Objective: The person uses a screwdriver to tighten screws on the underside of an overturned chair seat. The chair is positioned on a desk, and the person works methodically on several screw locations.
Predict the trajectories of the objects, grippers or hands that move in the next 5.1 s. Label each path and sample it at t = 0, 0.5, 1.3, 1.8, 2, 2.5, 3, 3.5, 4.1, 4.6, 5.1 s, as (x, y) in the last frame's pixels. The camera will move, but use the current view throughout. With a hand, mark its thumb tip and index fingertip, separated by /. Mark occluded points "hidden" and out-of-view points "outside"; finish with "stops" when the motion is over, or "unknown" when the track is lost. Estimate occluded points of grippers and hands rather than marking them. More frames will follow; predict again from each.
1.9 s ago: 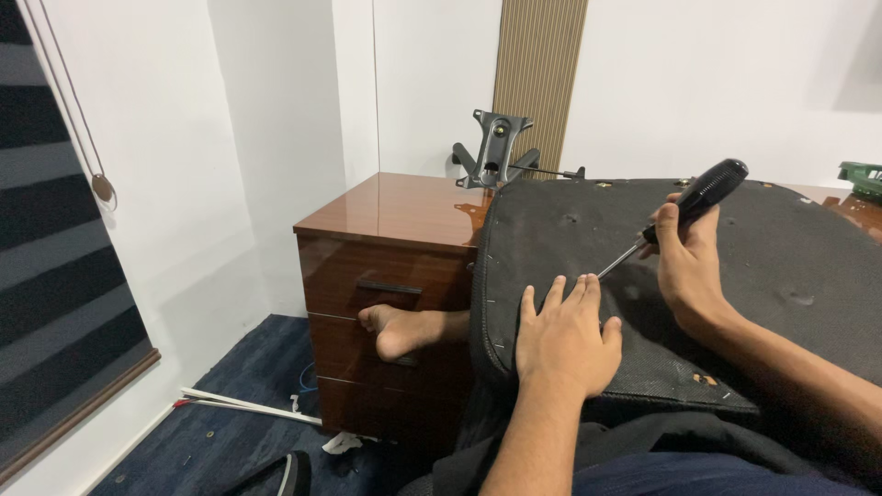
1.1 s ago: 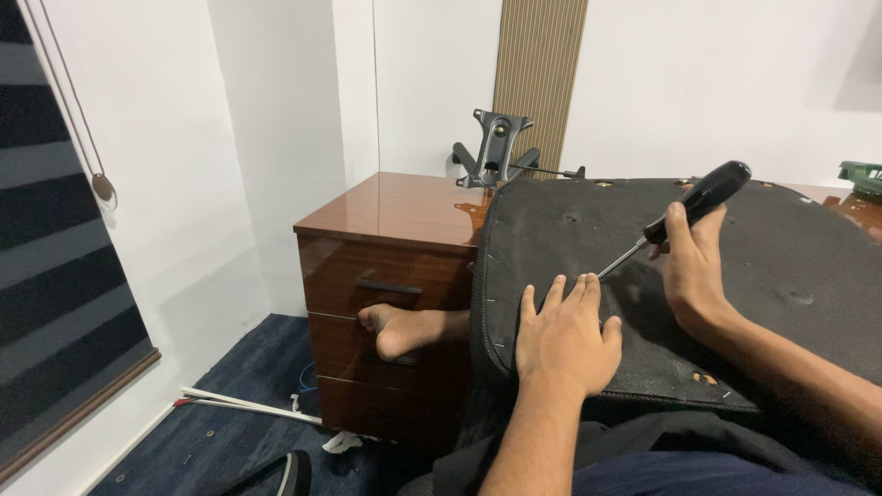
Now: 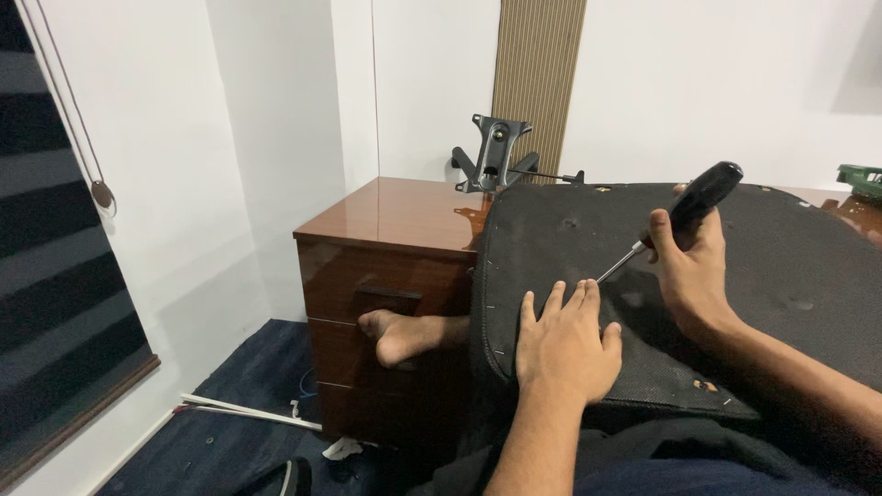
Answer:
black-handled screwdriver: (670, 222) (670, 223) (677, 224) (663, 216) (670, 221) (673, 222) (675, 227) (664, 219) (677, 226) (671, 223) (735, 218)
left hand: (614, 326)/(586, 280) (615, 325)/(586, 280) (615, 323)/(587, 278) (615, 324)/(587, 278) (614, 325)/(587, 279) (614, 325)/(586, 279) (615, 325)/(585, 279) (614, 325)/(587, 279) (614, 323)/(586, 279) (615, 325)/(587, 281) (738, 409)/(658, 309)
right hand: (653, 216)/(671, 197) (669, 210)/(675, 203) (671, 209)/(672, 210) (662, 214)/(677, 196) (676, 216)/(677, 202) (660, 215)/(673, 207) (679, 206)/(675, 211) (665, 211)/(678, 198) (672, 209)/(690, 209) (686, 208)/(687, 201) (737, 206)/(792, 214)

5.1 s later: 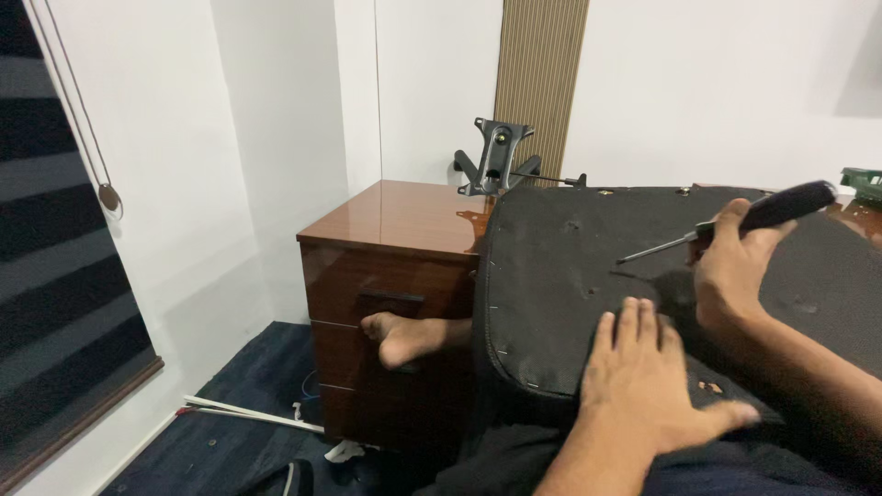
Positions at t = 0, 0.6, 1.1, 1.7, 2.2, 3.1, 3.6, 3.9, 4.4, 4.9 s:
black-handled screwdriver: (737, 222) (784, 246) (779, 274) (799, 250) (789, 250) (732, 219) (738, 218) (737, 212) (701, 213) (635, 208)
black chair seat cushion: (692, 299) (692, 292) (696, 287) (693, 289) (690, 287) (676, 290) (679, 292) (679, 291) (674, 294) (662, 301)
left hand: (742, 414)/(661, 312) (613, 404)/(669, 329) (536, 345)/(598, 297) (558, 322)/(510, 303) (647, 344)/(534, 364) (634, 315)/(598, 280) (709, 343)/(637, 292) (802, 403)/(680, 311) (687, 429)/(670, 316) (607, 414)/(620, 330)
right hand: (740, 210)/(795, 218) (802, 226)/(867, 252) (778, 252)/(778, 276) (790, 241)/(859, 249) (776, 239)/(816, 239) (731, 199)/(732, 213) (735, 204)/(737, 209) (731, 203)/(745, 193) (689, 201)/(691, 205) (629, 207)/(632, 195)

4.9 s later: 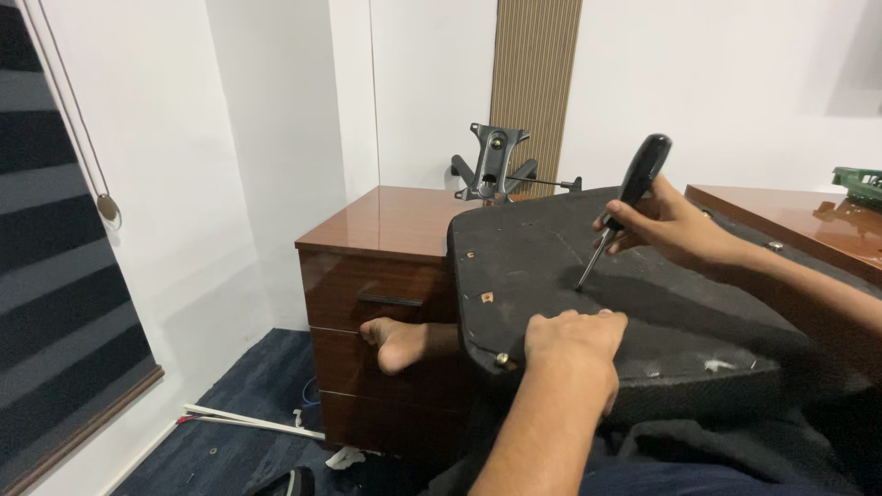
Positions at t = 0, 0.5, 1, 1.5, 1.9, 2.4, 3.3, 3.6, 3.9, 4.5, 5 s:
black-handled screwdriver: (624, 208) (624, 209) (628, 211) (618, 206) (598, 207) (607, 208) (619, 207) (621, 209) (619, 210) (612, 211) (600, 209)
left hand: (598, 409)/(611, 327) (590, 280)/(568, 262) (576, 286)/(577, 282) (576, 286)/(574, 282) (576, 288)/(571, 287) stops
right hand: (618, 207)/(622, 195) (610, 218)/(623, 199) (626, 212)/(618, 198) (601, 207)/(614, 203) (594, 224)/(597, 191) (596, 222)/(595, 209) (611, 216)/(621, 192) (607, 214)/(616, 209) (601, 220)/(613, 205) (597, 228)/(611, 201) (595, 232)/(594, 204)

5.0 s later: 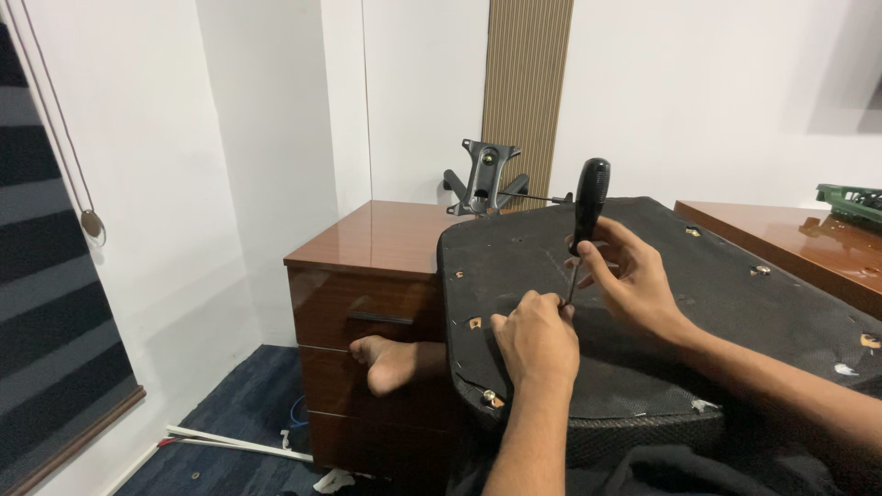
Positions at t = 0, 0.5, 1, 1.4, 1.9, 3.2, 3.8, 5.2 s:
black-handled screwdriver: (586, 227) (616, 233) (617, 233) (612, 231) (608, 229) (605, 230) (608, 231) (613, 233)
right hand: (582, 250)/(580, 222) (590, 235)/(597, 233) (604, 231)/(605, 226) (600, 234)/(611, 223) (597, 236)/(610, 213) (597, 239)/(609, 215) (593, 242)/(601, 230) (597, 235)/(602, 222)

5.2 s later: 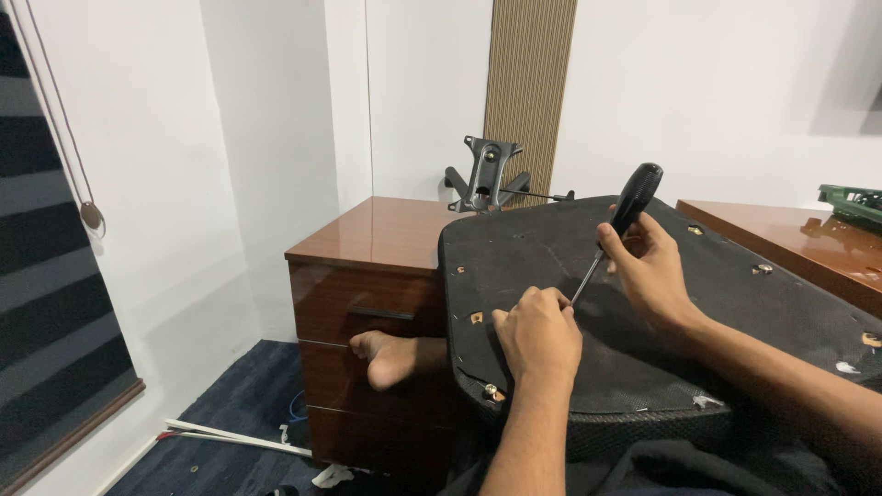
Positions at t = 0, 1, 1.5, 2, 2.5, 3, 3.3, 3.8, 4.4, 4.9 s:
left hand: (567, 308)/(563, 311) (566, 309)/(562, 311) (567, 305)/(563, 304) (567, 306)/(565, 303) (586, 312)/(566, 293) stops
right hand: (601, 231)/(606, 218) (601, 235)/(617, 212) (600, 228)/(612, 227) (609, 225)/(619, 202) (599, 228)/(621, 214) (606, 224)/(612, 213) stops

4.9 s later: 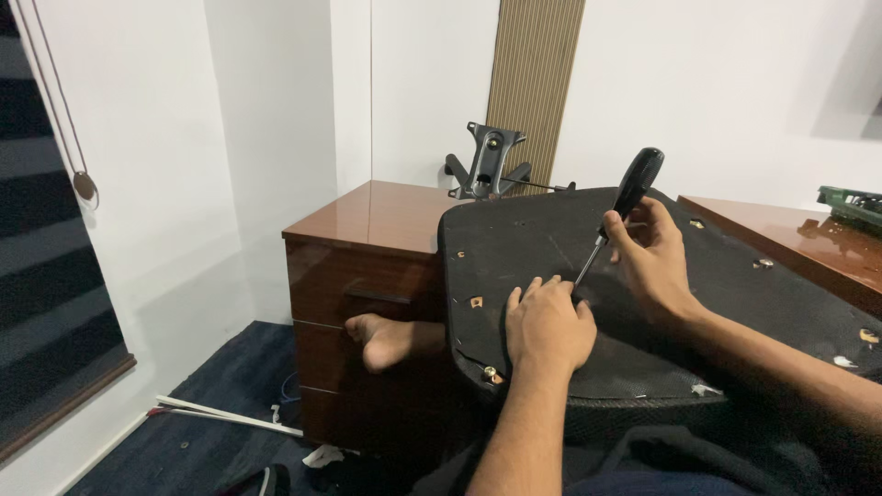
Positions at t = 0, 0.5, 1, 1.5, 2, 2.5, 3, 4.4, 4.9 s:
left hand: (582, 304)/(565, 284) (583, 304)/(566, 290) (579, 300)/(567, 295) (579, 301)/(566, 295) (578, 300)/(564, 292) (575, 299)/(560, 266) (579, 300)/(576, 282) (578, 297)/(568, 281) (578, 298)/(567, 285)
right hand: (608, 217)/(618, 207) (617, 220)/(617, 205) (609, 218)/(615, 215) (608, 217)/(617, 216) (628, 208)/(623, 202) (612, 224)/(641, 190) (602, 221)/(626, 197) (605, 217)/(616, 197) (596, 225)/(613, 202)

